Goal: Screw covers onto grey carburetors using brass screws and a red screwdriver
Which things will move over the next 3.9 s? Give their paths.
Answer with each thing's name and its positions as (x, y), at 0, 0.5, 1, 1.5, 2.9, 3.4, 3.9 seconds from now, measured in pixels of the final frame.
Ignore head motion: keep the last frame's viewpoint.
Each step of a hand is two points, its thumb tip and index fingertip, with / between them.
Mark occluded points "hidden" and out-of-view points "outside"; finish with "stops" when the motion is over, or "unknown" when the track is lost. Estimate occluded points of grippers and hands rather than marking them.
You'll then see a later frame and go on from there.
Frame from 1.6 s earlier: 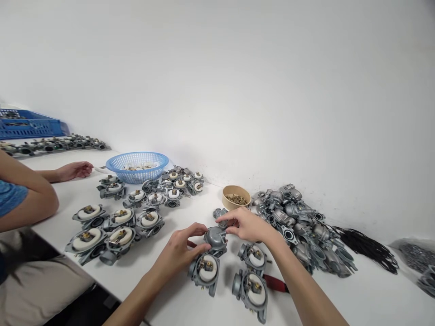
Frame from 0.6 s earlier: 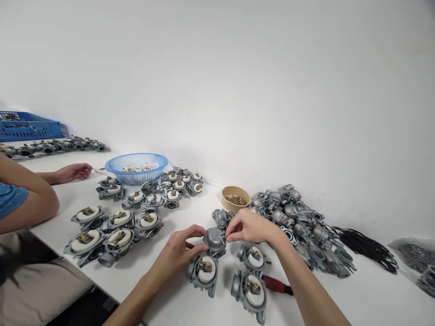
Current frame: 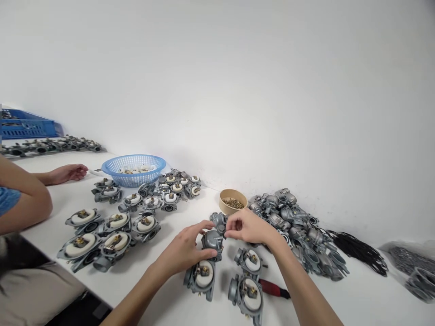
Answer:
red screwdriver: (273, 290) (273, 290) (273, 290) (273, 290) (235, 213) (233, 214) (230, 214)
left hand: (215, 252)/(217, 229) (215, 260)/(224, 226) (210, 258)/(219, 230) (212, 258)/(220, 225) (219, 253)/(229, 235) stops
right hand: (225, 237)/(225, 236) (224, 243)/(215, 230) (219, 248)/(212, 229) (241, 237)/(240, 236) (238, 211)/(229, 197) (235, 213)/(225, 198) (228, 214)/(221, 197)

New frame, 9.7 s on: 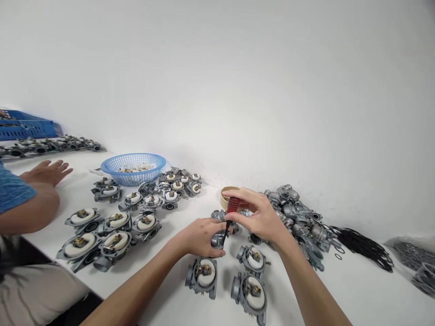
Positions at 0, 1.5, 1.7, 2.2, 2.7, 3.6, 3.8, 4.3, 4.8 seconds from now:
left hand: (221, 255)/(229, 233) (221, 223)/(215, 224) (220, 223)/(215, 224) (220, 223)/(215, 224) (221, 223)/(226, 222) (216, 258)/(224, 232) (217, 258)/(224, 232) (218, 247)/(224, 232) (219, 246)/(223, 231)

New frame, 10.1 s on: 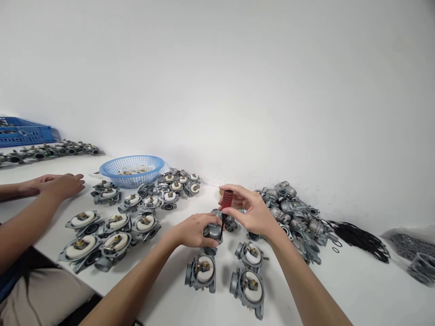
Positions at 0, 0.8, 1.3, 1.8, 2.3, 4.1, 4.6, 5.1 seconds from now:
grey carburetor with cover: (213, 234) (198, 215) stops
red screwdriver: (226, 205) (244, 199) hidden hidden hidden hidden hidden (217, 241)
grey carburetor with white float: (202, 271) (202, 271) (202, 271) (202, 271) (203, 269) (210, 266) (207, 266) (203, 271)
grey metal carburetor cover: hidden (218, 217) (216, 215) (216, 214) (226, 205) (211, 258) (209, 259) (204, 260)
left hand: (217, 245)/(222, 229) (205, 217)/(207, 205) (201, 219)/(209, 205) (202, 217)/(206, 204) (206, 289)/(207, 256) (199, 277)/(208, 234) (196, 274)/(205, 235) (191, 257)/(195, 254)
right hand: (224, 209)/(218, 189) (243, 202)/(229, 194) (219, 224)/(214, 209) (216, 224)/(213, 207) (224, 215)/(218, 199) unknown

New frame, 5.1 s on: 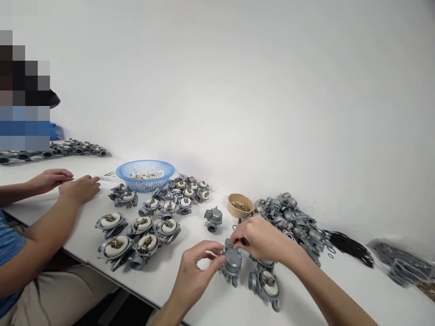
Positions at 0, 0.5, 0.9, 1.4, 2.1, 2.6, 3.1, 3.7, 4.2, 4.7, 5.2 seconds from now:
red screwdriver: (243, 241) (242, 263) (249, 245) (246, 245) (246, 246) (251, 250) (253, 258) (254, 260) stops
left hand: (223, 254)/(224, 252) (233, 266)/(231, 269) (224, 258)/(230, 259) (223, 264)/(227, 268) (222, 265)/(227, 268) (226, 267)/(226, 267) (235, 271)/(227, 255) (235, 276)/(232, 251) (240, 275)/(233, 252) (242, 272)/(232, 252) (243, 276)/(235, 252)
right hand: (240, 241)/(233, 249) (249, 261)/(243, 272) (251, 247)/(245, 252) (246, 251)/(242, 256) (247, 252)/(242, 256) (247, 256)/(243, 259) (250, 265)/(246, 270) (249, 265)/(245, 272) (252, 265)/(249, 273) (255, 264)/(253, 272) (252, 265)/(249, 274)

